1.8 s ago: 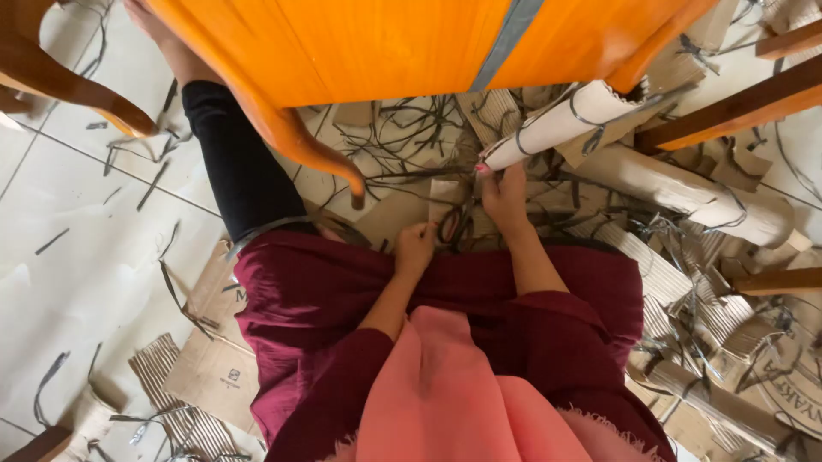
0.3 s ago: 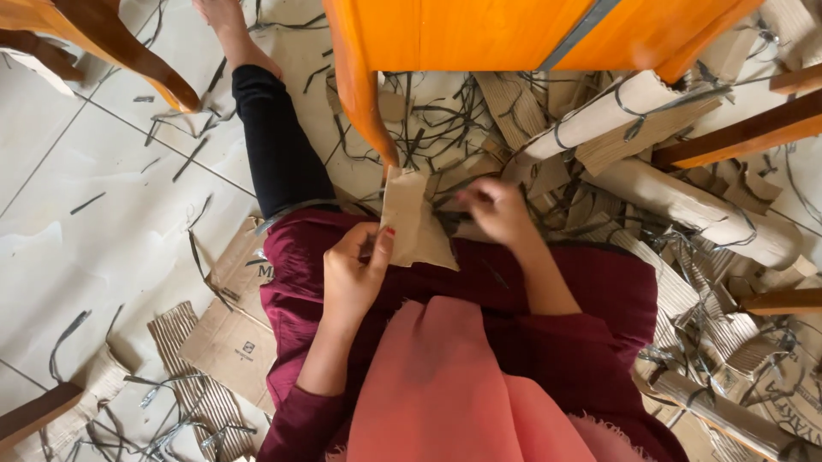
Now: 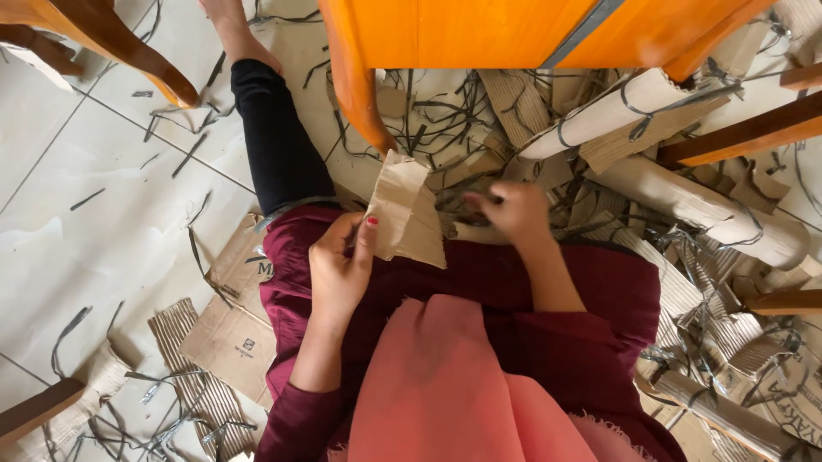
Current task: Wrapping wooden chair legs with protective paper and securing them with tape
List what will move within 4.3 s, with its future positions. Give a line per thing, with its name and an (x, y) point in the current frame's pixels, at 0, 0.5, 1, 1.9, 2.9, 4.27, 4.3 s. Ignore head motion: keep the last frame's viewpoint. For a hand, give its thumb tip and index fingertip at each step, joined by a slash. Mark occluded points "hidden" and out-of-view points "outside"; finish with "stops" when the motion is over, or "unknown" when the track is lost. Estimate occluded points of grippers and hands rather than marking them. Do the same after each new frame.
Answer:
corrugated cardboard piece: (405, 213) (404, 212) (434, 141) (401, 112) (396, 101) (384, 92) (384, 92)
dark gray plastic strip: (298, 204) (298, 204) (298, 204) (298, 204) (298, 204) (308, 186) (308, 186)
left hand: (367, 221)/(375, 225) (397, 245)/(384, 220) (386, 185)/(378, 174) (361, 148)/(322, 122) (390, 101)/(373, 65) stops
right hand: (470, 198)/(497, 212) (406, 286)/(421, 202) (437, 162)/(443, 130) (405, 104)/(435, 84) (396, 170)/(405, 163) (381, 220)/(387, 227) (379, 222)/(384, 228)

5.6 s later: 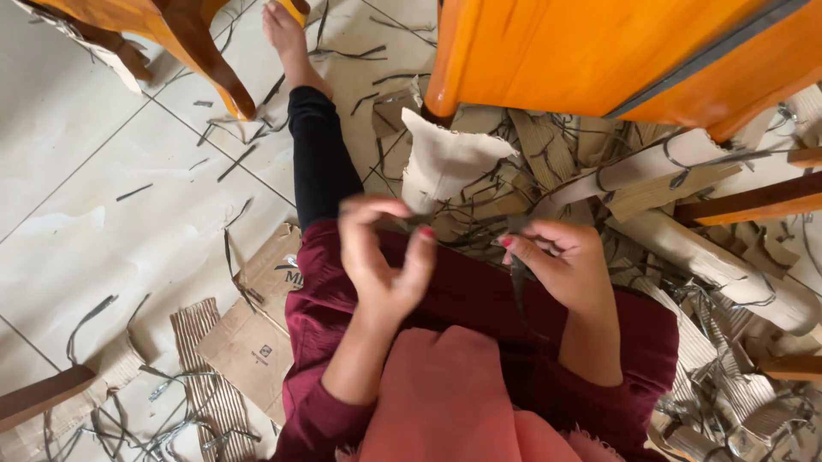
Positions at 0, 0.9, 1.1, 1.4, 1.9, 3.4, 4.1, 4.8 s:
dark gray plastic strip: (516, 263) (548, 217) (553, 213) (558, 211) (559, 217) (570, 225) (582, 238) (579, 214)
left hand: (430, 231)/(401, 208) (510, 225)/(519, 225) (514, 229)/(521, 228) (512, 228)/(522, 227) (512, 230)/(521, 231) (538, 237)/(533, 224) (541, 235)/(540, 234) (529, 233)/(541, 230)
right hand: (505, 245)/(510, 252) (535, 226)/(532, 220) (536, 220)/(531, 216) (539, 218)/(534, 217) (539, 218)/(536, 224) (537, 235)/(539, 244) (543, 242)/(556, 239) (548, 233)/(552, 230)

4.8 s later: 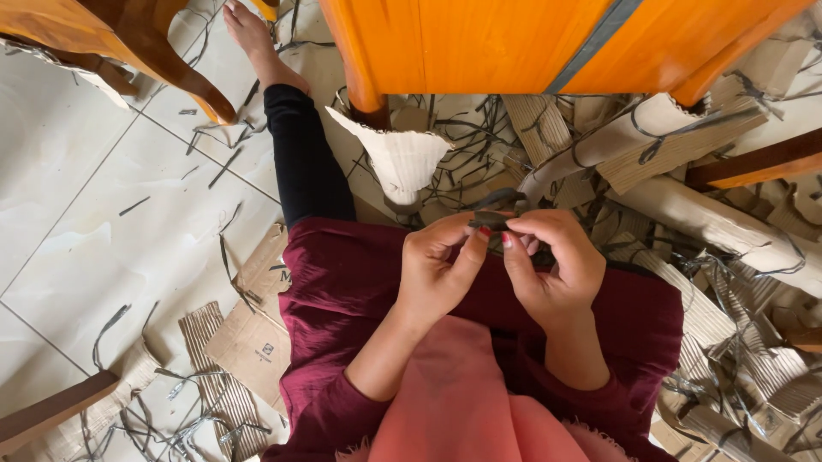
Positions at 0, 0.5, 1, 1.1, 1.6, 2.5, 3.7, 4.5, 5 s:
dark gray plastic strip: (491, 221) (490, 220) (492, 221) (493, 224) (495, 225) (495, 234) (504, 234) (506, 237) (513, 256)
left hand: (484, 228)/(497, 224) (484, 237)/(497, 229) (492, 234)/(508, 229) (494, 235)/(511, 227) (495, 236)/(514, 232) (480, 226)/(500, 236) (496, 231)/(510, 248) (495, 223)/(512, 236) (512, 249)/(517, 245)
right hand: (505, 226)/(508, 223) (505, 222)/(506, 218) (512, 219)/(506, 223) (512, 217)/(502, 225) (512, 220)/(507, 228) (515, 232)/(506, 237) (510, 231)/(502, 244) (514, 235)/(516, 245) (505, 253)/(518, 255)

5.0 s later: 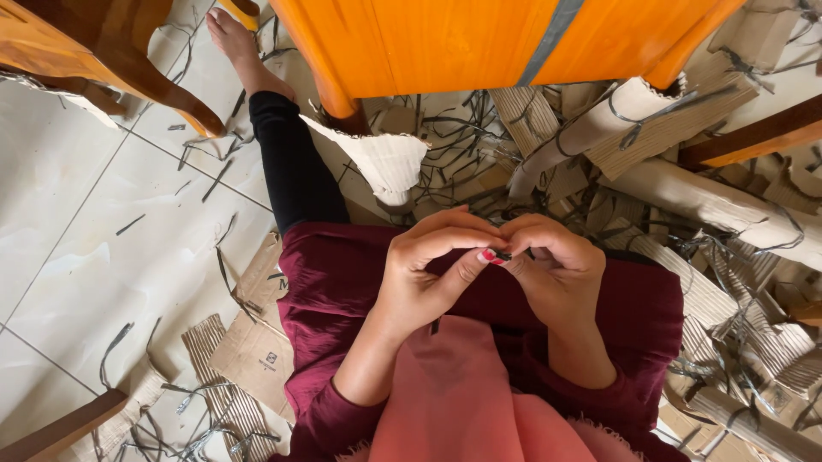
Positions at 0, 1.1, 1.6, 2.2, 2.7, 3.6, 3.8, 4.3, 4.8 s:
dark gray plastic strip: (500, 254) (482, 266) (488, 261) (488, 272) (493, 290) (469, 277) (475, 270) (472, 262) (468, 266)
left hand: (496, 248)/(502, 243) (474, 242)/(506, 247) (487, 255)/(483, 251) (484, 261)/(475, 251) (484, 271)/(483, 268) (463, 235)/(463, 208) (465, 266)/(457, 184) (478, 250)/(475, 220) (476, 226)/(473, 214)
right hand: (493, 251)/(506, 253) (493, 256)/(508, 257) (487, 259)/(499, 256) (492, 249)/(486, 245) (484, 240)/(476, 241) (461, 299)/(471, 288) (467, 285)/(476, 277) (476, 268)/(484, 269) (464, 292)/(463, 261)

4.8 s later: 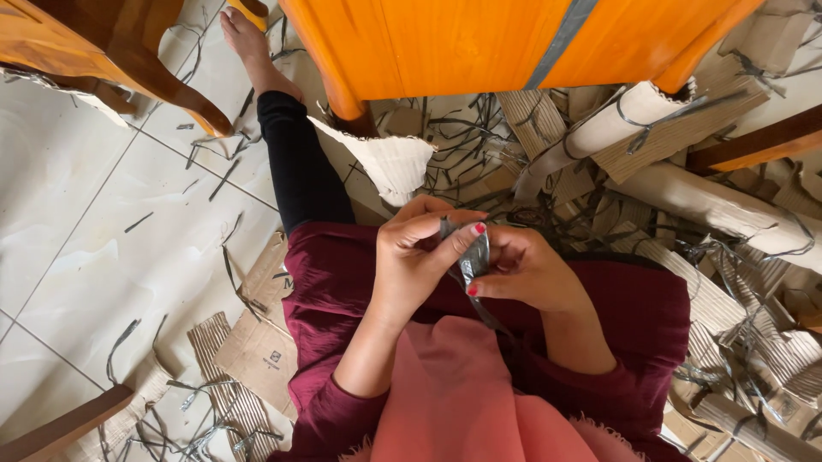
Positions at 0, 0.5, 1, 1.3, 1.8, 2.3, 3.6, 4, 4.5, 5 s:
dark gray plastic strip: (473, 267) (466, 262) (460, 213) (443, 194) (412, 187) (452, 214) (480, 206) (476, 268) (453, 274) (468, 249)
left hand: (481, 227)/(478, 215) (464, 217)/(457, 215) (477, 238)/(464, 231) (466, 221)/(454, 223) (447, 215)/(435, 215) (472, 240)/(447, 243) (470, 232)/(469, 227) (475, 239)/(469, 236) (461, 242)/(473, 246) (469, 243)/(460, 245)
right hand: (468, 293)/(467, 261) (460, 295)/(465, 275) (453, 279)/(456, 267) (451, 314)/(457, 294) (472, 277)/(465, 265) (470, 232)/(471, 225) (469, 239)/(486, 233) (497, 218)/(484, 236) (489, 231)/(491, 251) (478, 236)/(488, 242)

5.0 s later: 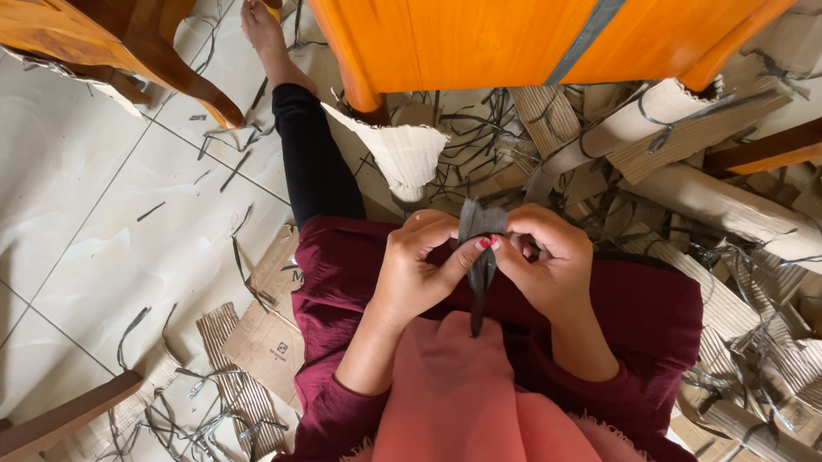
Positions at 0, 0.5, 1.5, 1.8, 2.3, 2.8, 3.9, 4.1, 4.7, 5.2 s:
corrugated cardboard piece: (402, 149) (402, 149) (402, 149) (402, 149) (402, 149) (402, 149) (402, 149) (402, 149) (402, 149) (399, 132)
dark gray plastic strip: (480, 246) (478, 222) (445, 194) (469, 203) (487, 201) (444, 199) (406, 335) (388, 333) (388, 333) hidden
narrow gray plastic strand: hidden hidden (480, 208) (512, 186) (524, 188) (515, 178) (481, 216) (426, 213) (474, 221) (493, 193)
left hand: (482, 240)/(473, 242) (479, 232)/(473, 233) (450, 217)/(450, 211) (462, 217)/(459, 210) (474, 226)/(471, 221) (442, 211)/(445, 211) (429, 264)/(429, 250) (437, 243)/(427, 210) (398, 193)/(344, 150) (419, 131)/(381, 116)
right hand: (491, 233)/(501, 240) (493, 220)/(495, 227) (468, 216)/(470, 191) (483, 226)/(489, 222) (486, 218)/(495, 219) (481, 207)/(485, 209) (480, 233)/(492, 201) (449, 239)/(432, 237) (494, 225)/(489, 227) (524, 219)/(521, 219)

